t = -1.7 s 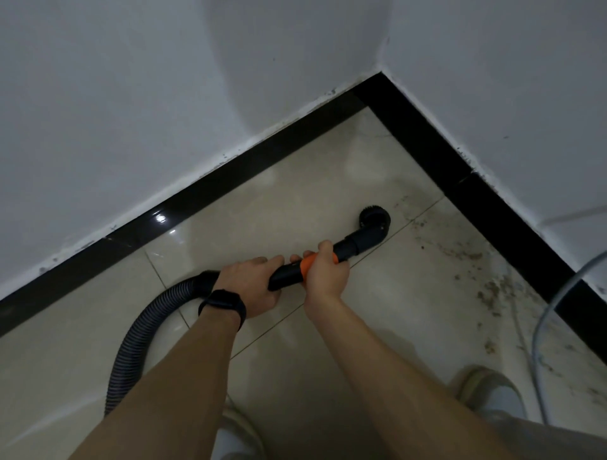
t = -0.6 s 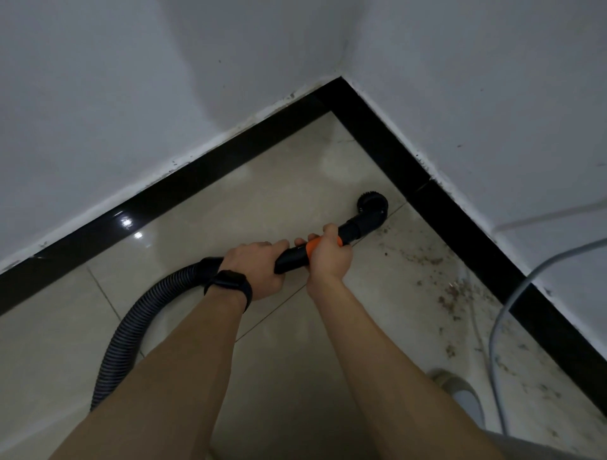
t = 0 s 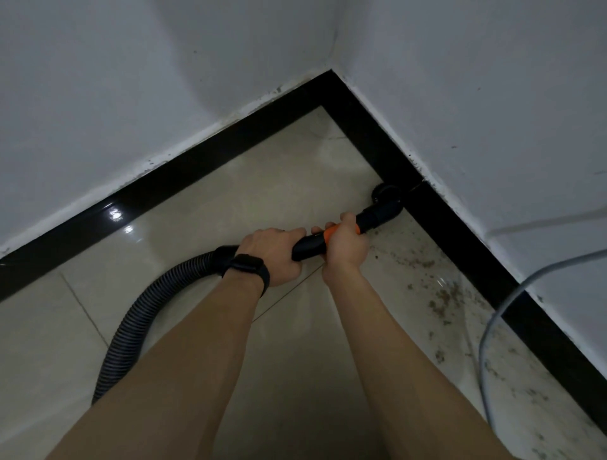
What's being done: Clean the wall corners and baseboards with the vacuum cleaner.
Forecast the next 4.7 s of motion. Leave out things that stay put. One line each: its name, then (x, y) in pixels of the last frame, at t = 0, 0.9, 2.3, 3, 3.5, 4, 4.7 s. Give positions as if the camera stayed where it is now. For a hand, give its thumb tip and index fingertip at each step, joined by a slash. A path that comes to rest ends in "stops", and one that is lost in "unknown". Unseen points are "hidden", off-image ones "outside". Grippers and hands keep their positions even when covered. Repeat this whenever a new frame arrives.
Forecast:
black vacuum hose wand with orange collar and round brush: (333, 233) (236, 275) (315, 246) (343, 234) (279, 265) (288, 322) (321, 286)
left hand: (294, 261)/(297, 252) (194, 320)/(191, 310) (276, 282)/(276, 275) (308, 268)/(306, 261) (240, 303)/(238, 295) (245, 347)/(244, 331) (276, 313)/(278, 300)
right hand: (339, 217)/(336, 221) (248, 251)/(248, 256) (329, 226)/(325, 232) (353, 215)/(351, 220) (295, 241)/(291, 248) (295, 298)/(297, 301) (325, 262)/(330, 264)

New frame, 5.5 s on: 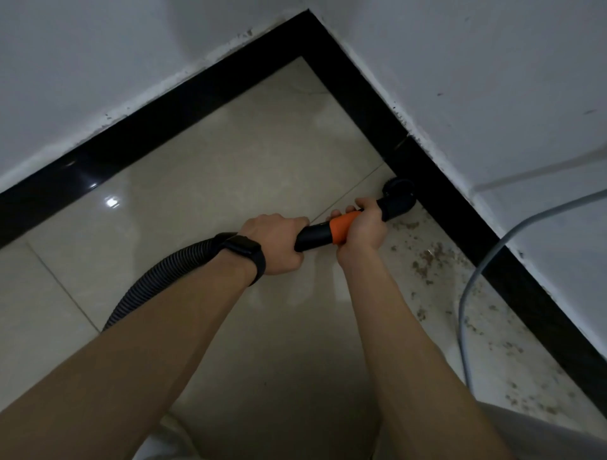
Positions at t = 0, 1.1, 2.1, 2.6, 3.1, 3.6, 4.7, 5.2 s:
black vacuum hose wand with orange collar and round brush: (342, 228) (259, 285) (311, 256) (353, 249) (341, 220) (307, 269) (344, 286) (379, 266)
left hand: (297, 250)/(300, 239) (214, 310)/(212, 299) (267, 276)/(266, 263) (308, 265)/(310, 255) (297, 249)/(298, 242) (261, 296)/(260, 289) (300, 301)/(298, 291) (330, 284)/(333, 273)
right hand: (348, 204)/(351, 207) (272, 258)/(279, 259) (324, 231)/(331, 233) (362, 224)/(367, 227) (349, 195)/(351, 195) (319, 242)/(324, 245) (349, 258)/(356, 262) (380, 237)/(386, 242)

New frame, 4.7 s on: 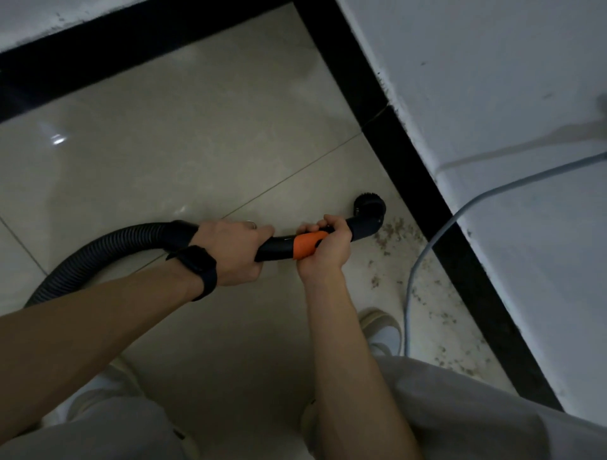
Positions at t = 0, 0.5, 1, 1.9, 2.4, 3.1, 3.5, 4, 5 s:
black vacuum hose wand with orange collar and round brush: (307, 245) (343, 230) (275, 252) (295, 277) (317, 261) (344, 239) (333, 225) (267, 265) (315, 287)
left hand: (262, 255)/(261, 245) (294, 242)/(298, 231) (224, 267)/(222, 257) (246, 288)/(249, 272) (265, 269)/(270, 257) (294, 251)/(297, 241) (288, 237)/(288, 229) (215, 268)/(218, 256) (264, 292)/(267, 281)
right hand: (316, 219)/(322, 223) (347, 203)/(352, 208) (287, 227)/(290, 232) (302, 253)/(309, 258) (322, 238)/(328, 241) (350, 214)/(354, 220) (351, 197)/(355, 203) (301, 245)/(305, 252) (340, 262)/(343, 270)

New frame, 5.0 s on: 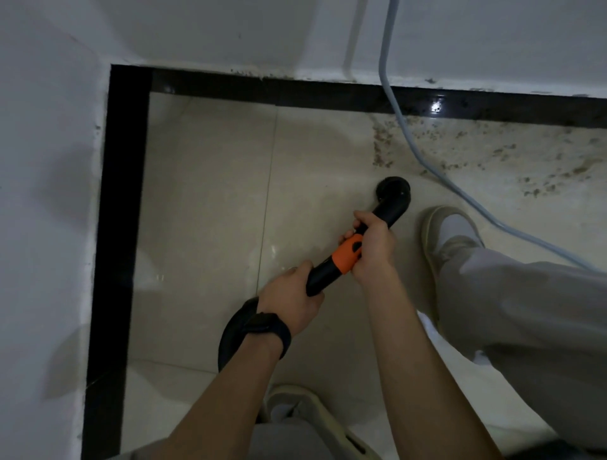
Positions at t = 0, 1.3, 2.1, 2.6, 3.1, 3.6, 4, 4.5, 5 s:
black vacuum hose wand with orange collar and round brush: (347, 253) (337, 256) (337, 240) (341, 223) (341, 211) (341, 199) (325, 221) (356, 246) (358, 211)
left hand: (317, 289)/(310, 283) (315, 290)/(307, 285) (318, 274)/(309, 267) (323, 258)/(314, 248) (325, 247)/(318, 240) (324, 237)/(316, 229) (307, 257)/(299, 250) (331, 282)/(322, 272) (336, 250)/(326, 240)
right hand: (349, 218)/(356, 222) (344, 219)/(345, 223) (332, 217)/(339, 217) (335, 197)/(342, 199) (336, 181)/(342, 187) (334, 172)/(340, 177) (319, 197)/(325, 199) (353, 217)/(355, 223) (352, 184)/(355, 189)

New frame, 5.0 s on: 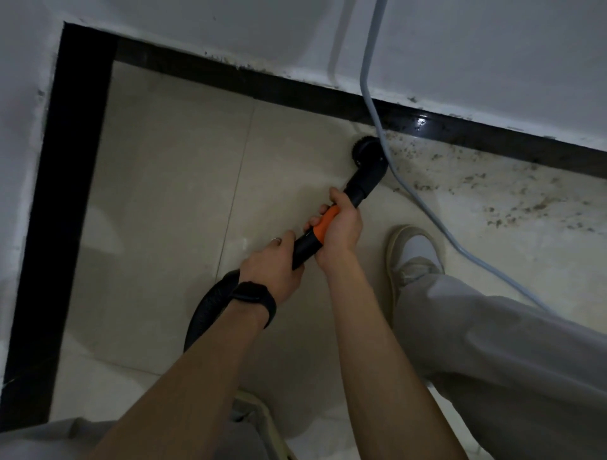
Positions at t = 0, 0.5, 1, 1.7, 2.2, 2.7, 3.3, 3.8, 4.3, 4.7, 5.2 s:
black vacuum hose wand with orange collar and round brush: (325, 223) (323, 204) (290, 232) (332, 249) (327, 223) (323, 201) (194, 182) (138, 200) hidden hidden hidden
left hand: (299, 260)/(289, 249) (297, 242)/(290, 232) (266, 268)/(261, 263) (300, 274)/(297, 261) (296, 253)/(294, 246) (297, 236)/(293, 229) (202, 230)/(193, 228) (169, 332)/(141, 329) unknown
right hand: (322, 194)/(325, 199) (321, 175)/(324, 181) (297, 204)/(299, 212) (337, 221)/(337, 227) (331, 195)/(334, 197) (325, 170)/(328, 177) (176, 162)/(184, 166) (111, 179)/(126, 182) unknown

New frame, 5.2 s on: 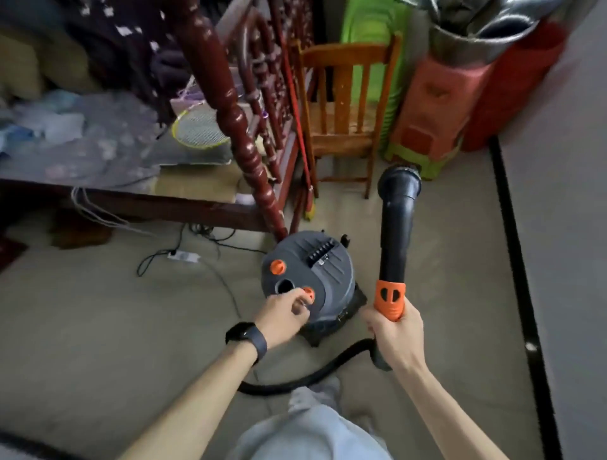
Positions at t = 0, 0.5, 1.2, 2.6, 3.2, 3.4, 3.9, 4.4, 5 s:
black vacuum hose wand with orange collar and round brush: (390, 297) (372, 300) (315, 313) (235, 345) outside outside outside outside outside
grey vacuum cleaner canister with orange knobs: (309, 278) (311, 277) (312, 285) (249, 283) (241, 273) stops
left hand: (305, 312)/(311, 305) (287, 291)/(290, 285) (302, 286)/(319, 271) (233, 294)/(249, 278) (172, 371)/(197, 374) (131, 393)/(150, 397) (188, 365)/(204, 368) (223, 433)/(248, 424) outside/(266, 458)
right hand: (365, 315)/(374, 314) (354, 310)/(359, 311) (299, 301)/(303, 310) (226, 325)/(232, 333) outside outside outside outside outside

